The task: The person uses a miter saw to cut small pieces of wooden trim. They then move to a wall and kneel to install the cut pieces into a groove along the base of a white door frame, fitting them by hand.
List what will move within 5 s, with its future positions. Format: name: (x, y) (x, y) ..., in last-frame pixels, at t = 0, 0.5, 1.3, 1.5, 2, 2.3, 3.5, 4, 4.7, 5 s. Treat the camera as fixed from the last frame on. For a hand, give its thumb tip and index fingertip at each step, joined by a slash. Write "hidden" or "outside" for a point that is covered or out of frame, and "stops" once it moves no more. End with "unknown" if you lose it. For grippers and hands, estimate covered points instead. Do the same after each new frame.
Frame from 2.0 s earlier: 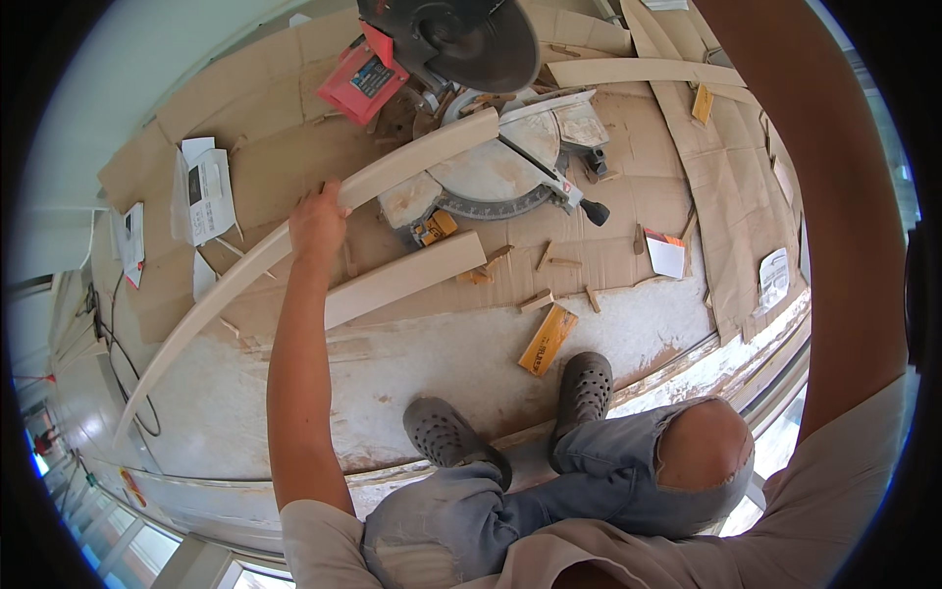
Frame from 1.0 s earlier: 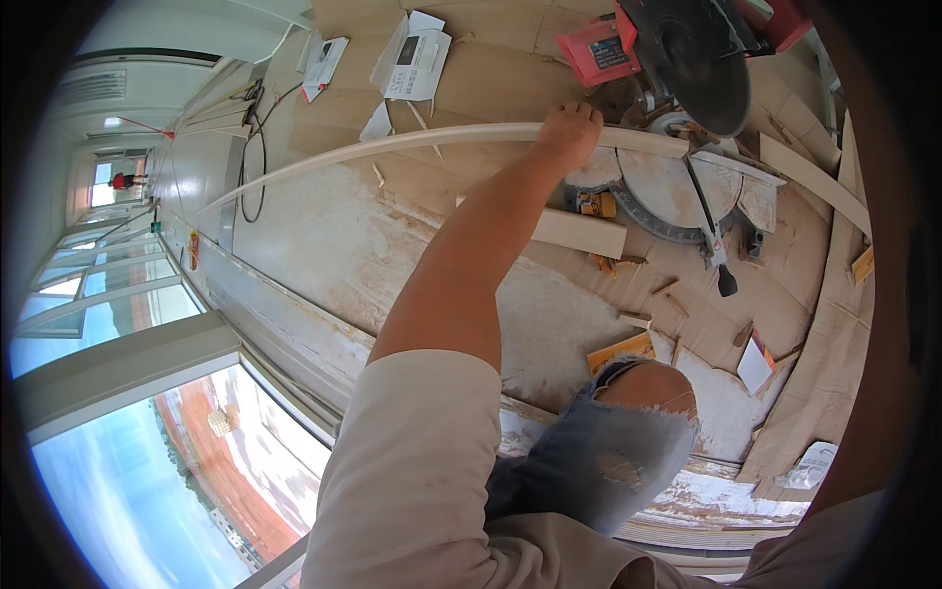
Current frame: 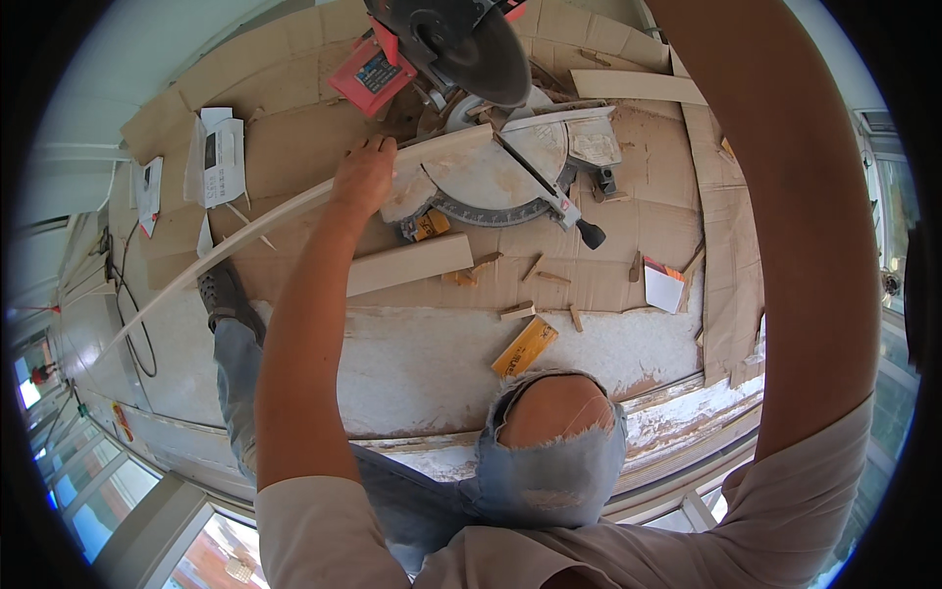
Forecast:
long wooden trim strip: (287, 212) (292, 208) (297, 204) (295, 205) (305, 198) (293, 206) (291, 207) (286, 211) stops
red and black miter saw: (471, 110) (482, 112) (489, 113) (487, 115) (507, 111) (494, 115) (489, 110) (492, 120) (468, 104) (475, 102)
right hand: outside outside outside outside outside (635, 68)/(621, 37) outside (641, 111)/(642, 76) outside outside

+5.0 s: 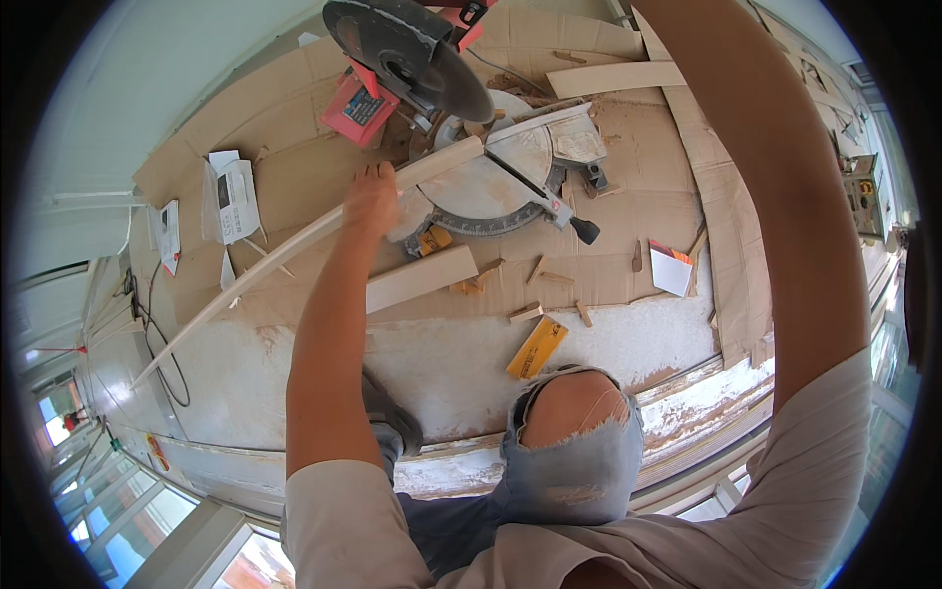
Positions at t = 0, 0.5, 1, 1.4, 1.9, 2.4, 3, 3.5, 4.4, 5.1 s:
long wooden trim strip: (297, 244) (284, 248) (287, 246) (296, 242) (301, 239) (299, 243) (301, 239) (301, 240) (301, 238) (422, 171)
short wooden trim board: (409, 281) (409, 281) (409, 281) (409, 281) (409, 281) (409, 281) (385, 315) (387, 340) stops
red and black miter saw: (459, 121) (454, 119) (472, 118) (501, 127) (490, 136) (490, 137) (481, 143) (482, 135) (502, 131) (493, 133)
left hand: (397, 195)/(386, 180) (392, 192)/(381, 177) (403, 194)/(396, 180) (412, 187)/(405, 175) (412, 185)/(405, 173) (402, 183)/(404, 174) (414, 182)/(407, 169) (414, 182)/(405, 169) (417, 185)/(405, 173) (410, 192)/(399, 175)
right hand: outside (571, 213)/(573, 230) (548, 232)/(548, 258) (490, 250)/(486, 274) (483, 247)/(462, 277) (478, 255)/(489, 272) (455, 269)/(454, 259) (465, 280)/(474, 291) (441, 242)/(437, 262) (609, 239)/(609, 241)

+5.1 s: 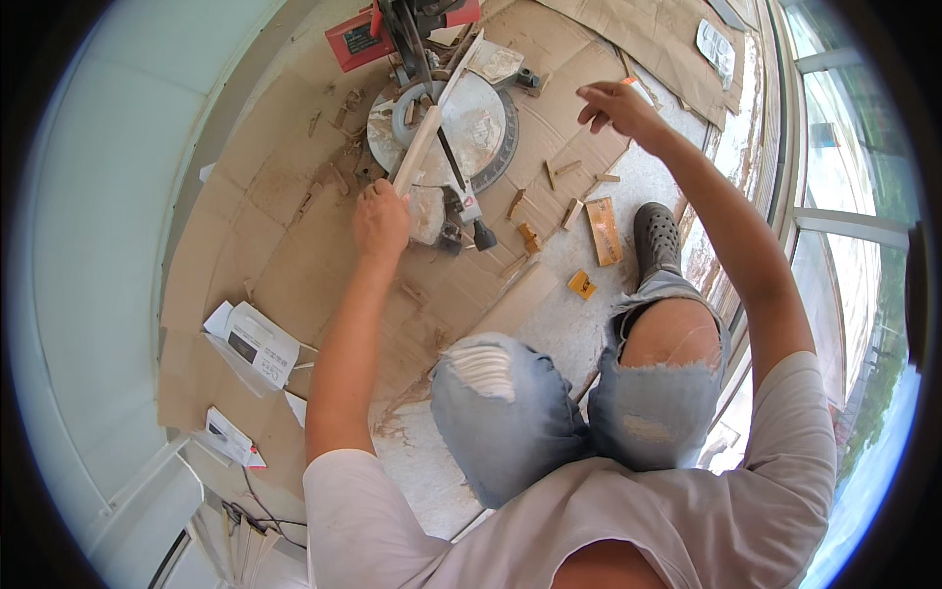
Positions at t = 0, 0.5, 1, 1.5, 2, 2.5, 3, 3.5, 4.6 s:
long wooden trim strip: (405, 174) (404, 169) (407, 161) (404, 164) (352, 317) (350, 308) (343, 319) (346, 316) (352, 305)
right hand: (585, 92)/(582, 98) outside outside outside outside outside outside outside outside

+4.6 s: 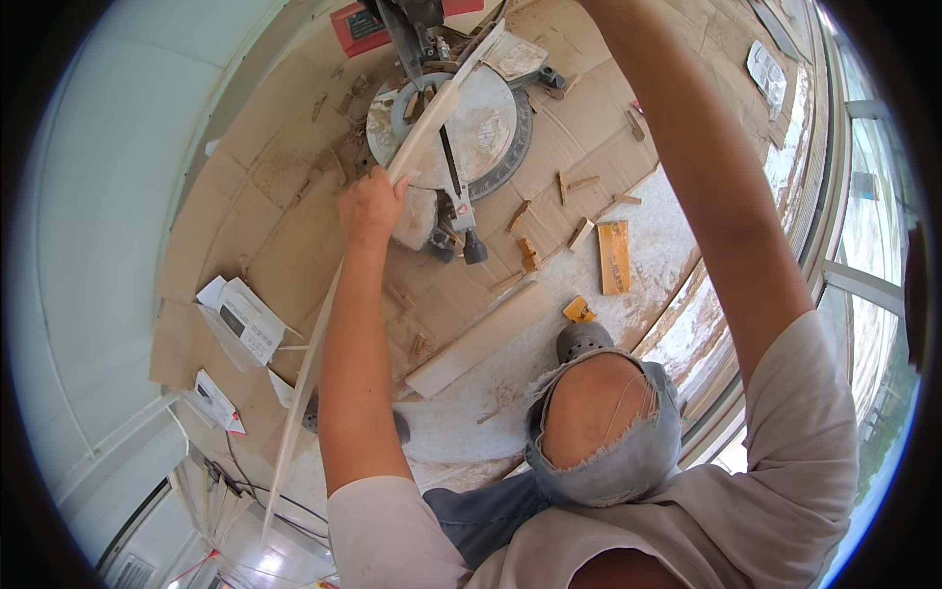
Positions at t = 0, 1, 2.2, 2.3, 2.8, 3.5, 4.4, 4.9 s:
long wooden trim strip: (328, 306) (324, 310) (327, 305) (325, 303) (320, 313) (386, 168) (387, 167) (310, 345)
red and black miter saw: (437, 91) (430, 101) (415, 99) (415, 99) (417, 96) (411, 99) (420, 99) (440, 91)
right hand: outside (457, 257)/(457, 247) (545, 2)/(546, 10) outside outside outside outside outside

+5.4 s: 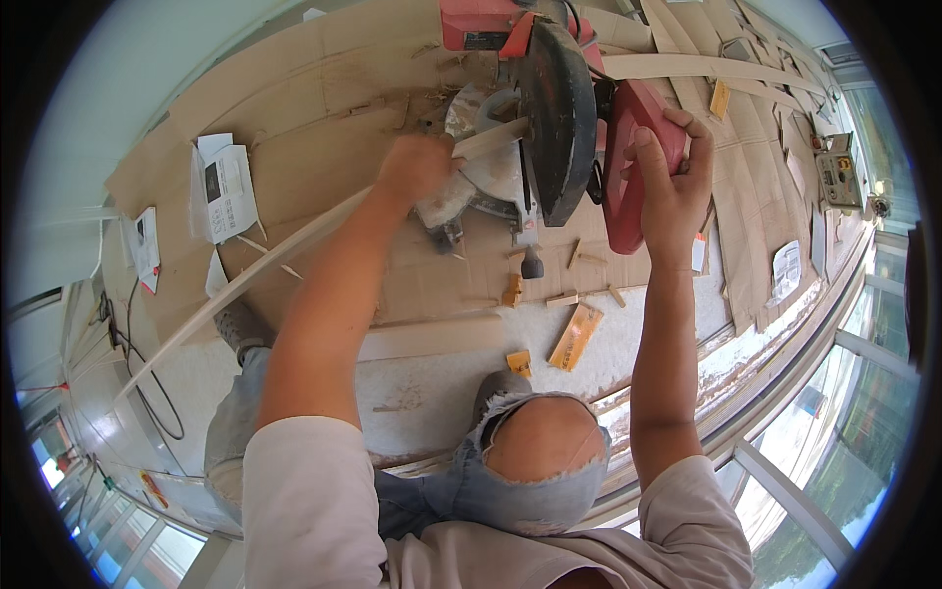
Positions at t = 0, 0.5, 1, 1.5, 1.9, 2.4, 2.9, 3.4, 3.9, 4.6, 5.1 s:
long wooden trim strip: (316, 231) (295, 241) (290, 245) (300, 235) (306, 225) (300, 231) (498, 152) (504, 168) (368, 282) (347, 287) (347, 287)
red and black miter saw: (530, 125) (523, 124) (519, 119) (525, 98) (532, 98) (542, 104) (549, 118) stops
small yellow-backed trim offcut: hidden hidden hidden (540, 151) (540, 151) (540, 151) (537, 149) (596, 237) (561, 302) (560, 313) (560, 313)
left hand: (462, 164)/(437, 155) (460, 162)/(442, 154) (464, 162)/(445, 152) (459, 165)/(440, 156) (451, 168)/(437, 157) (447, 170)/(434, 155) (447, 167)/(433, 153) (447, 163)/(432, 147) (373, 196)/(359, 180) (359, 345)/(360, 320) (372, 358)/(372, 330)
right hand: (645, 130)/(664, 115) (624, 179)/(651, 161) (647, 125)/(667, 109) outside outside outside (549, 183)/(551, 154) (602, 244)/(590, 250) (576, 295)/(573, 303) (502, 337)/(506, 328) (507, 333)/(505, 331)

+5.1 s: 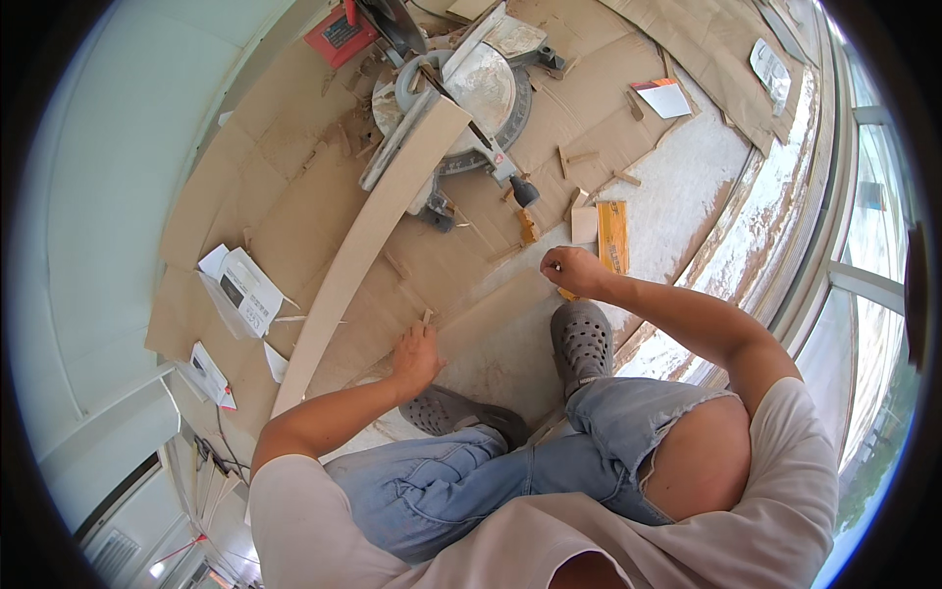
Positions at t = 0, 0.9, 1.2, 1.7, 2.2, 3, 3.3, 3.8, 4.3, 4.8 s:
long wooden trim strip: (346, 272) (346, 272) (346, 272) (346, 272) (346, 272) (419, 344) (433, 360) (417, 355) stops
short wooden trim board: (490, 312) (423, 177) (446, 222) (435, 215) (428, 104) (433, 93) (435, 87) (417, 92) (431, 90) (438, 86)
red and black miter saw: (437, 77) (437, 77) (437, 77) (437, 77) (437, 77) (437, 77) (437, 77) (437, 77) (420, 62) (433, 53)
left hand: (444, 360)/(430, 334) (381, 242)/(370, 224) (392, 260)/(388, 241) (396, 255)/(390, 246) (398, 159)/(385, 146) (401, 156)/(386, 148) (407, 144)/(392, 138) (398, 155)/(380, 150) stops
right hand: (549, 270)/(547, 269) (590, 222)/(590, 222) (594, 220)/(592, 219) (602, 212)/(601, 209) (611, 200)/(608, 197) (553, 231)/(566, 232) (561, 267)/(576, 266) outside outside outside

